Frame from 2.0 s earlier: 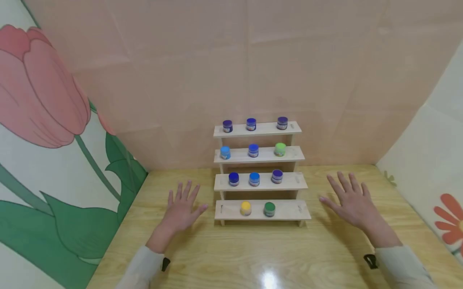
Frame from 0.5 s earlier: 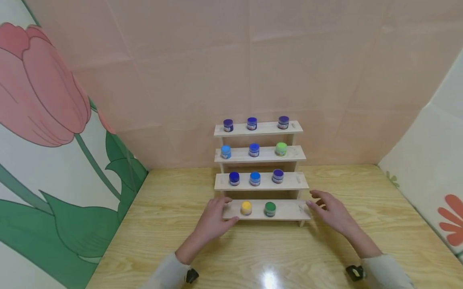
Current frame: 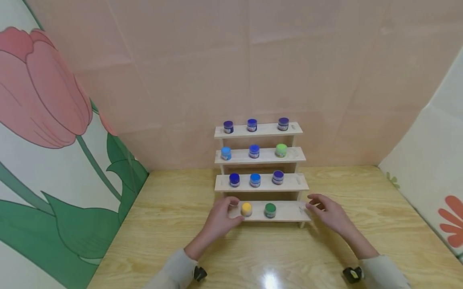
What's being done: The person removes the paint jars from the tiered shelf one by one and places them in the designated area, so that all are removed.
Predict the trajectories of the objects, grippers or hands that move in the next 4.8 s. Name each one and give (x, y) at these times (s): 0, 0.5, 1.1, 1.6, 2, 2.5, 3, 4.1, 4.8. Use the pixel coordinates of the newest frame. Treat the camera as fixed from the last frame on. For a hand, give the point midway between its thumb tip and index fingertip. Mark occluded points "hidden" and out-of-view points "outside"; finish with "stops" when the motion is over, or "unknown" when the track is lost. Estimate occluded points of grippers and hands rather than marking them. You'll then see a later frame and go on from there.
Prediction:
yellow paint jar: (247, 210) (246, 208) (246, 208) (230, 209) (214, 208) (199, 205) (183, 203) (173, 203) (172, 203)
left hand: (250, 210) (255, 209) (256, 208) (241, 209) (224, 207) (209, 204) (193, 202) (182, 202) (191, 192)

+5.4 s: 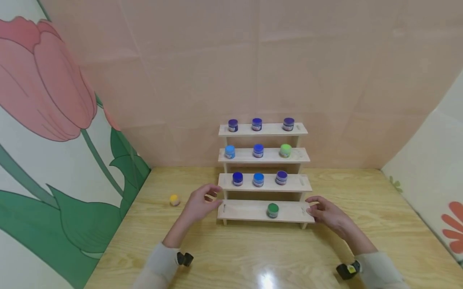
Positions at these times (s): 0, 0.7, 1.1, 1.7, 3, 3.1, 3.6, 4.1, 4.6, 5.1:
dark green paint jar: (273, 210) (273, 210) (273, 210) (273, 210) (249, 209) (243, 208) (214, 207) (186, 202) (164, 197) (159, 198)
left hand: (230, 196) (262, 202) (275, 205) (284, 208) (261, 209) (255, 209) (226, 206) (196, 201) (174, 195) (168, 197)

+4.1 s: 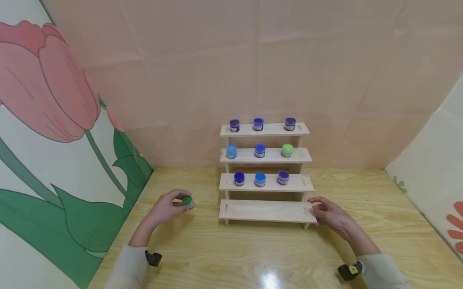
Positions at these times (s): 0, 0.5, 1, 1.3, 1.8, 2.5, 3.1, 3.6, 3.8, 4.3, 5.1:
dark green paint jar: (188, 202) (166, 197) (161, 198) (163, 199) stops
left hand: (198, 201) (176, 195) (171, 197) (173, 198) (176, 199) (185, 179) (221, 178) (240, 178) (243, 178) (247, 179) (249, 177)

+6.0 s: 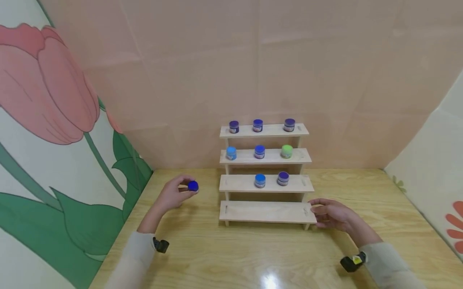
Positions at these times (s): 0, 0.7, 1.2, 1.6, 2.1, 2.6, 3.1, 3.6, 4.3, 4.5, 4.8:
dark blue paint jar: (193, 187) (160, 195) (151, 199) stops
left hand: (203, 186) (170, 193) (161, 198) (163, 200) (165, 190) (196, 176) (228, 174) (249, 174) (263, 177) (266, 177) (269, 178)

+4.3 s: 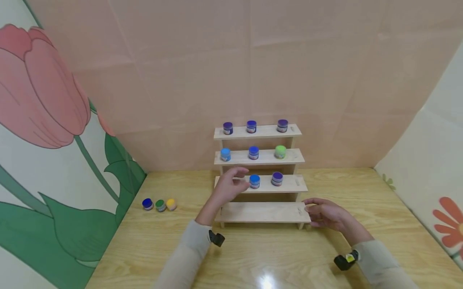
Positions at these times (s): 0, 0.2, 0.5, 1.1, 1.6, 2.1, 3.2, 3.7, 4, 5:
bright blue paint jar: (255, 181) (255, 181) (255, 182) (254, 181) (242, 180) (220, 188) (175, 213) (169, 219) stops
left hand: (257, 177) (260, 178) (263, 178) (265, 180) (254, 179) (231, 187) (185, 212) (178, 218) (176, 219) (202, 194)

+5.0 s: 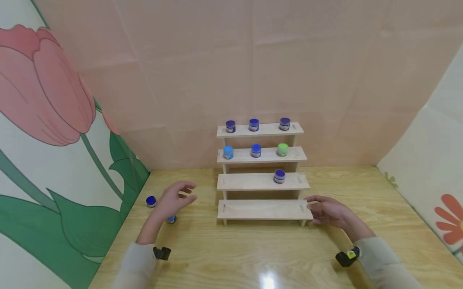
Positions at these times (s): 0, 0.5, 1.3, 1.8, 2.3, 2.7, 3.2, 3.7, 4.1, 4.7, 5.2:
purple paint jar: (279, 177) (279, 177) (279, 177) (279, 177) (279, 177) (279, 176) (278, 176) (263, 181) (246, 187) (214, 192) (191, 202)
left hand: (205, 191) (239, 180) (271, 176) (283, 173) (289, 174) (290, 175) (289, 177) (274, 182) (257, 187) (225, 193) (201, 202)

